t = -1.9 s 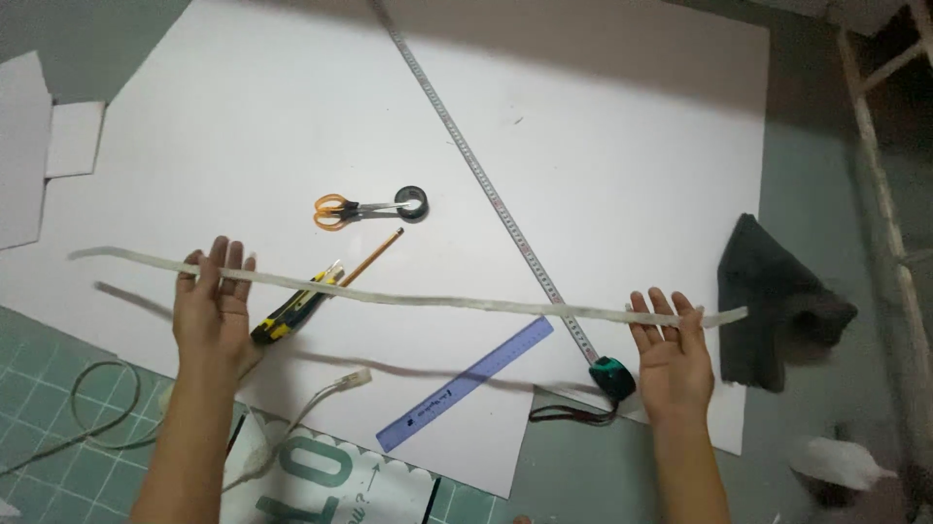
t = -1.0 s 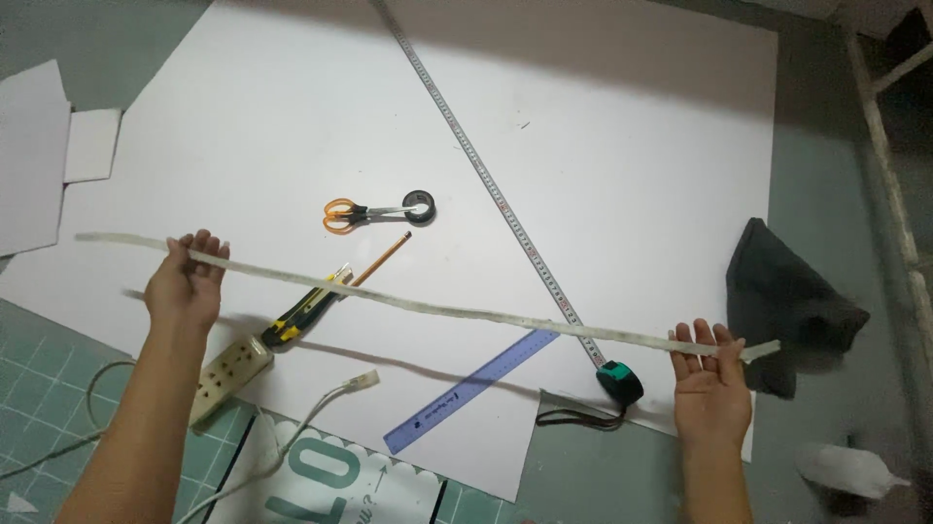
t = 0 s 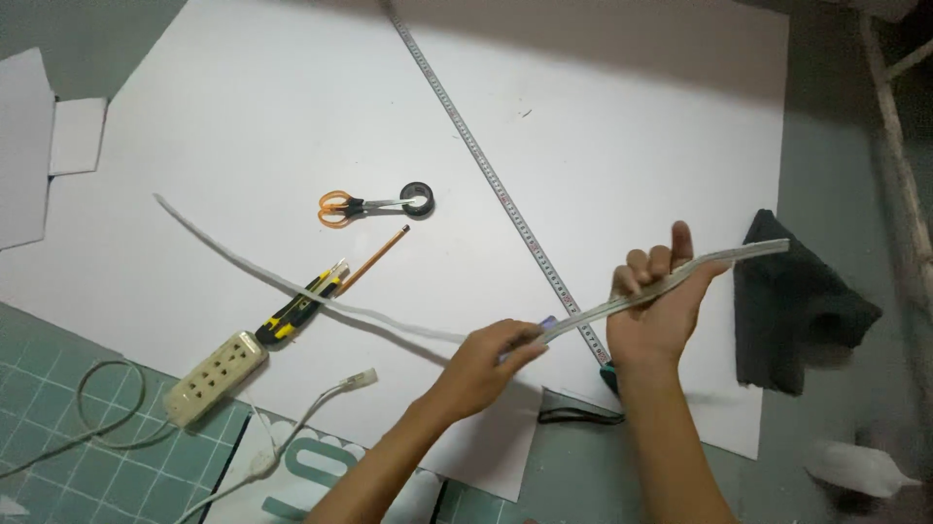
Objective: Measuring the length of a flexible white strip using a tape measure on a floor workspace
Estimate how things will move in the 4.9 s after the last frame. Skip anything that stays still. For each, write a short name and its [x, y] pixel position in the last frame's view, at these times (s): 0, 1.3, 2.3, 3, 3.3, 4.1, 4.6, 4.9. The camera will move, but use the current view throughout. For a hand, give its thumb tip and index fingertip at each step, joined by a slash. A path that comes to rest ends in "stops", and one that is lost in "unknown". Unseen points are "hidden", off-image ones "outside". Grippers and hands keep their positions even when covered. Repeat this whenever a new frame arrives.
flexible white strip: [459, 339] [323, 310] [344, 297] [350, 293] [384, 296] [422, 325] [417, 321] [439, 307]
left hand: [539, 351]/[542, 326] [552, 336]/[559, 326] [542, 362]/[539, 373] [545, 335]/[550, 329] [548, 342]/[545, 321] [536, 338]/[534, 337] [518, 303]/[516, 291] [496, 308]/[493, 302]
right hand: [739, 264]/[684, 226] [583, 341]/[571, 337] [627, 355]/[608, 365] [583, 354]/[576, 342] [602, 355]/[587, 348] [584, 348]/[571, 335] [577, 318]/[561, 300] [588, 319]/[580, 299]

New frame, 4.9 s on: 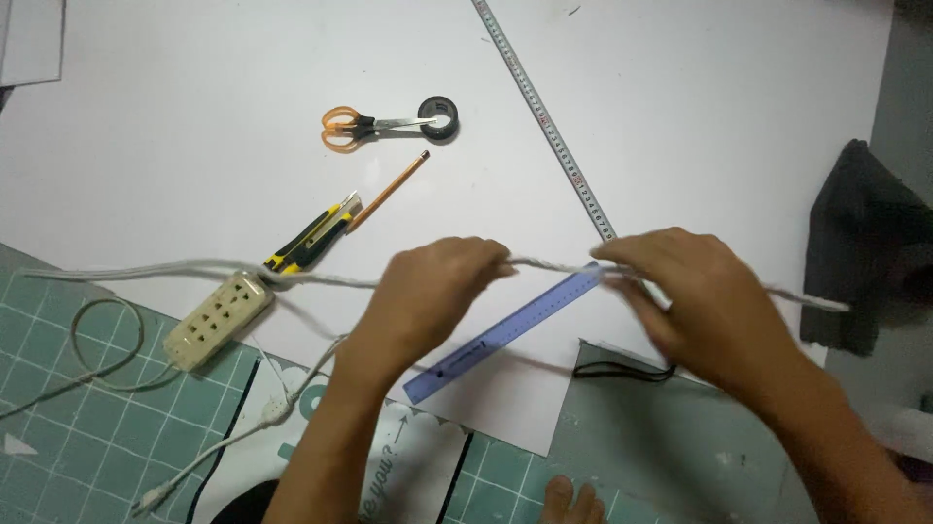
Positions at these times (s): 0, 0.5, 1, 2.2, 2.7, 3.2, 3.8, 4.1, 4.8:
flexible white strip: [437, 271] [475, 283] [456, 295] [472, 286] [529, 287] [522, 297] [548, 285] [517, 267] [493, 124]
left hand: [505, 274]/[502, 266] [522, 290]/[519, 273] [529, 308]/[534, 303] [553, 319]/[551, 310] [519, 297]/[526, 285] [550, 302]/[537, 299] [522, 296]/[495, 287] [448, 257]/[396, 250] [430, 20]/outside
right hand: [612, 287]/[604, 262] [602, 298]/[593, 274] [617, 322]/[582, 307] [618, 319]/[594, 296] [653, 301]/[640, 282] [593, 308]/[577, 291] [623, 315]/[605, 293] [639, 328]/[616, 286] [533, 276]/[565, 239]

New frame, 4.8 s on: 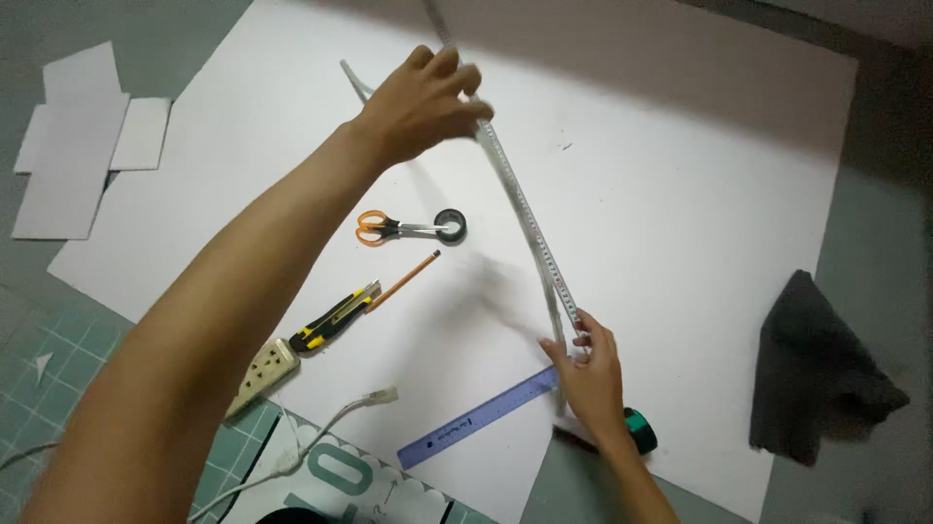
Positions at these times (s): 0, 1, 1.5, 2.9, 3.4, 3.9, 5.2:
flexible white strip: [518, 211] [477, 129] [496, 111] [435, 111] [357, 83] [386, 171] [406, 231]
green and black tape measure: [519, 196] [519, 196] [519, 196] [446, 181] [455, 184] [468, 214] [426, 204]
left hand: [474, 130]/[477, 111] [413, 2]/outside outside [482, 230]/[460, 214] [345, 371]/[352, 354] [534, 282]/[564, 284] [553, 339]/[569, 314]
right hand: [544, 346]/[575, 315] [570, 335]/[560, 325] [579, 323]/[593, 298] [632, 374]/[643, 339] [661, 395]/[675, 361] [676, 415]/[693, 374] [641, 384]/[635, 375]

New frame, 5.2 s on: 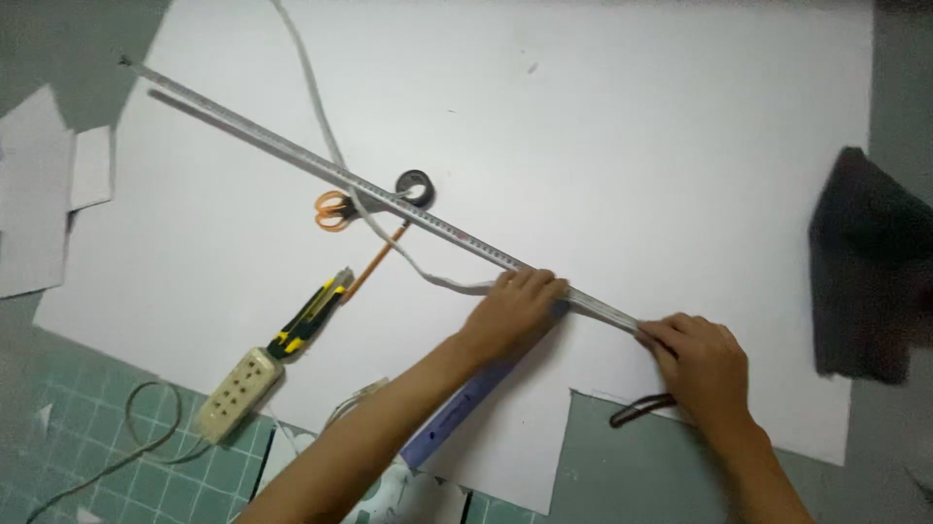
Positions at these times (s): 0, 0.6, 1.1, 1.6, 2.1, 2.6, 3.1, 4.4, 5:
flexible white strip: [382, 233] [393, 242] [397, 246] [392, 265] [389, 267] [390, 269] [403, 272] [363, 275] [366, 258]
green and black tape measure: [394, 202] [391, 200] [398, 208] [381, 234] [370, 236] [375, 235] [396, 229] [373, 239] [385, 244]
orange-handled scissors: [362, 204] [362, 204] [362, 204] [358, 196] [412, 127] [439, 113] stops
orange pencil: [376, 261] [384, 249] [388, 278] [388, 278] [388, 278] [384, 266] [378, 314] [359, 320] [359, 320]
left hand: [550, 312]/[562, 284] [379, 249]/[375, 230] [369, 245]/[376, 225] [397, 189]/[409, 170] [450, 150]/[476, 125] [373, 259]/[373, 268] [371, 340]/[365, 321] [199, 222]/[175, 232] [158, 168]/[163, 165]

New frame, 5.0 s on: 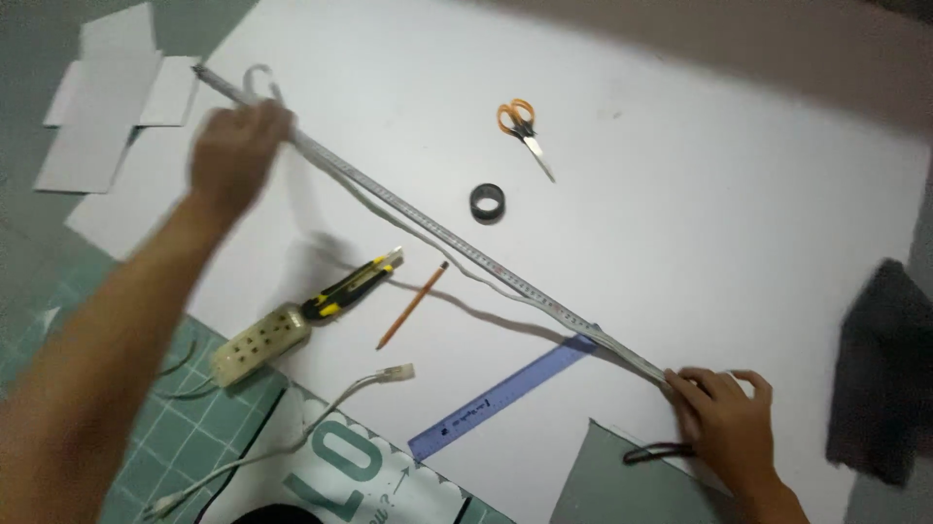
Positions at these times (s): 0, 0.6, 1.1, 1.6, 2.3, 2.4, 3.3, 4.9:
flexible white strip: [434, 245] [454, 232] [436, 244] [423, 238] [448, 217] [449, 218] [422, 231] [390, 209]
green and black tape measure: [445, 236] [423, 221] [417, 218] [405, 207] [412, 213] [413, 213] [426, 237] [426, 237]
left hand: [265, 112]/[272, 111] [295, 106]/[287, 85] [516, 297]/[532, 280] [530, 296]/[536, 290] [530, 286]/[539, 289] [533, 287]/[537, 289] [525, 290]/[536, 279] [240, 118]/[253, 126]
right hand: [672, 398]/[670, 373] [677, 396]/[677, 380] [678, 396]/[679, 378] [692, 405]/[670, 382] [693, 402]/[674, 383] [696, 408]/[672, 383] [566, 319]/[564, 310] unknown

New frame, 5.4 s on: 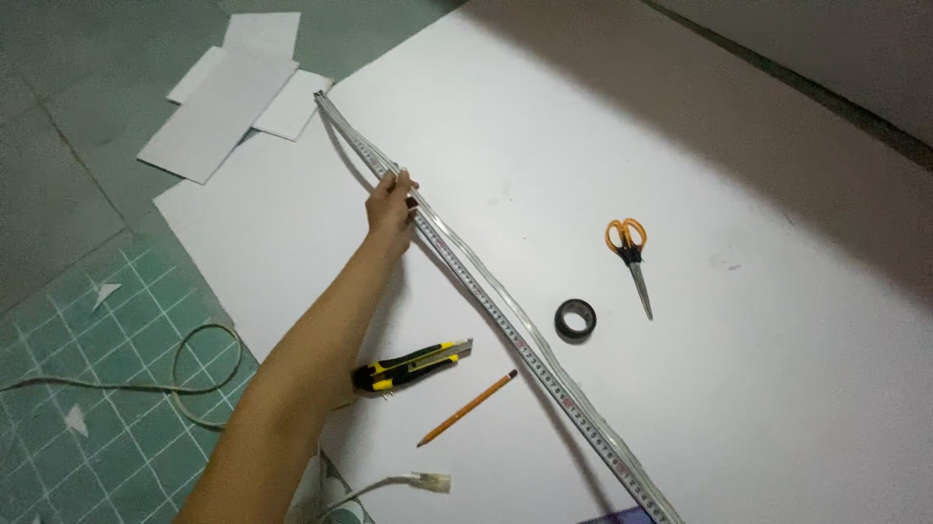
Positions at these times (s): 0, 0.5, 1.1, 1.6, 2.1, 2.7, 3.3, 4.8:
flexible white strip: [488, 279] [488, 325] [503, 314] [507, 319] [507, 316] [520, 343] [529, 343] [507, 336]
orange pencil: [466, 409] [466, 409] [513, 452] outside stops
blue plastic ruler: [620, 518] [620, 518] [620, 518] outside outside stops
left hand: [400, 173]/[401, 176] [411, 213]/[409, 216] [534, 500]/[542, 460] outside outside/[573, 504] outside outside [613, 484]/[593, 469]

